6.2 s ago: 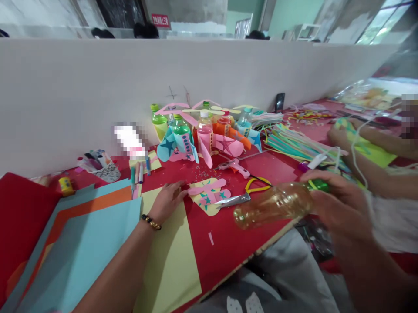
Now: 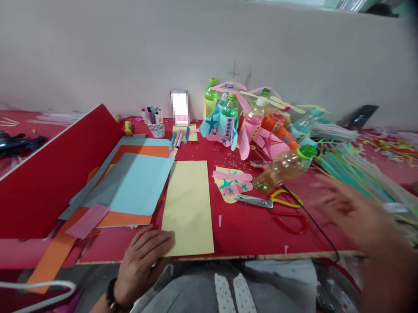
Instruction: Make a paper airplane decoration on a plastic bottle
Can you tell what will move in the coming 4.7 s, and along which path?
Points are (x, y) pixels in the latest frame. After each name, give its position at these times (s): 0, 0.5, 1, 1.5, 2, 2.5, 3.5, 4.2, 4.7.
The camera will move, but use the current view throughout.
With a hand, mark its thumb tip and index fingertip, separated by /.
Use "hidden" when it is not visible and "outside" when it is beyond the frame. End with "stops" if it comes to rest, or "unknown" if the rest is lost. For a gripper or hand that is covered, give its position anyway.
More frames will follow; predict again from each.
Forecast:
clear plastic bottle with green cap: (283, 169) (264, 191) (243, 215) (208, 230) (204, 226) (200, 224) (201, 218) (202, 224) (203, 228)
large pale yellow paper sheet: (188, 205) (186, 213) (176, 214) (176, 214) (176, 214) (173, 208) (173, 211) (173, 217) (175, 211)
left hand: (165, 251)/(175, 242) (172, 257)/(182, 246) (168, 258)/(165, 253) (166, 253)/(166, 254) (168, 241)/(163, 247) (170, 240)/(167, 219) (167, 229)/(173, 214) (168, 234)/(176, 215) (198, 250)/(202, 218)

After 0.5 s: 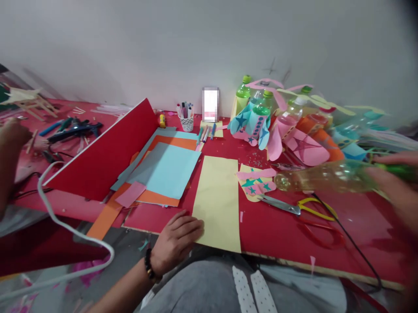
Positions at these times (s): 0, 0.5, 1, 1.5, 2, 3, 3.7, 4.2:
clear plastic bottle with green cap: (294, 195) (267, 215) (230, 222) (227, 217) (223, 215) (224, 210) (225, 215) (225, 219)
large pale yellow paper sheet: (217, 200) (212, 197) (212, 197) (212, 197) (210, 192) (210, 195) (211, 199) (210, 196)
left hand: (195, 239)/(205, 230) (192, 238)/(191, 233) (192, 233)/(193, 234) (194, 223)/(190, 227) (197, 223)/(196, 203) (194, 212)/(200, 201) (198, 216)/(205, 201) (220, 237)/(226, 209)

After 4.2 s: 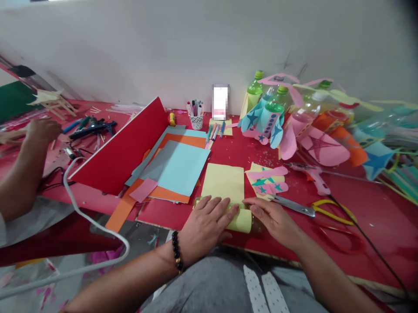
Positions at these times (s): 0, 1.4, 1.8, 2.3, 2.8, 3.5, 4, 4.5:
large pale yellow paper sheet: (224, 193) (228, 195) (233, 192) (238, 195) (237, 201) (246, 197) (243, 197) (244, 202)
pile of pink paper cutouts with teal stars: (267, 181) (267, 181) (269, 176) (277, 173) (271, 174) stops
left hand: (231, 235)/(237, 207) (231, 230)/(237, 203) (229, 226)/(238, 204) (228, 227)/(239, 204) (231, 227)/(241, 206) (237, 225)/(235, 205) (234, 228)/(236, 204) (235, 230)/(238, 207)
right hand: (250, 208)/(242, 203) (238, 169)/(233, 160) (257, 195)/(250, 178) (249, 179)/(247, 164) (240, 180)/(237, 180) (240, 175)/(243, 176) (242, 196)/(246, 198) (243, 201)/(239, 195)

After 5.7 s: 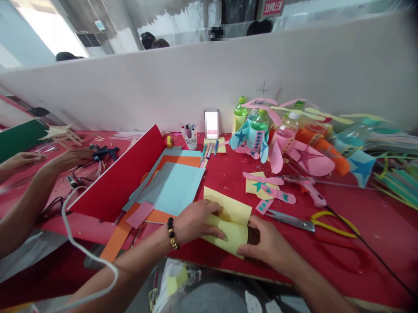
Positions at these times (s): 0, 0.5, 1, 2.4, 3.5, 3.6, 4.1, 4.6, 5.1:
clear plastic bottle with green cap: (236, 237) (229, 241) (229, 239) (228, 234) (236, 223) (237, 221) (236, 220) (237, 229) (227, 235)
large pale yellow paper sheet: (228, 223) (224, 231) (223, 232) (223, 229) (230, 215) (229, 215) (231, 213) (234, 217) (227, 224)
left hand: (226, 241)/(222, 215) (204, 219)/(206, 214) (205, 212)/(206, 216) (208, 203)/(206, 208) (219, 192)/(217, 183) (220, 192)/(218, 182) (225, 181)/(223, 176) (239, 215)/(231, 189) (235, 221)/(239, 195)
right hand: (237, 250)/(234, 220) (237, 259)/(241, 237) (236, 257)/(238, 230) (236, 246)/(235, 227) (248, 211)/(253, 202) (248, 212)/(246, 213) (240, 234)/(239, 217) (235, 233)/(238, 226) (225, 271)/(233, 229)

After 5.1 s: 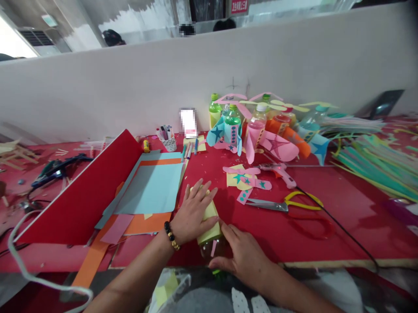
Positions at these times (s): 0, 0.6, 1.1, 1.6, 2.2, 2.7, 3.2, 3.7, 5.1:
pink hot glue gun: (280, 173) (281, 170) (286, 169) (300, 169) (245, 194) (228, 186) (225, 185) (225, 184) (227, 189)
right hand: (209, 268)/(216, 225) (280, 178)/(284, 174) (290, 181)/(289, 176) (301, 184)/(299, 183) (248, 205)/(245, 195) (232, 196)/(227, 186) (230, 195)/(226, 185) (230, 194)/(225, 184) (234, 198)/(227, 188)

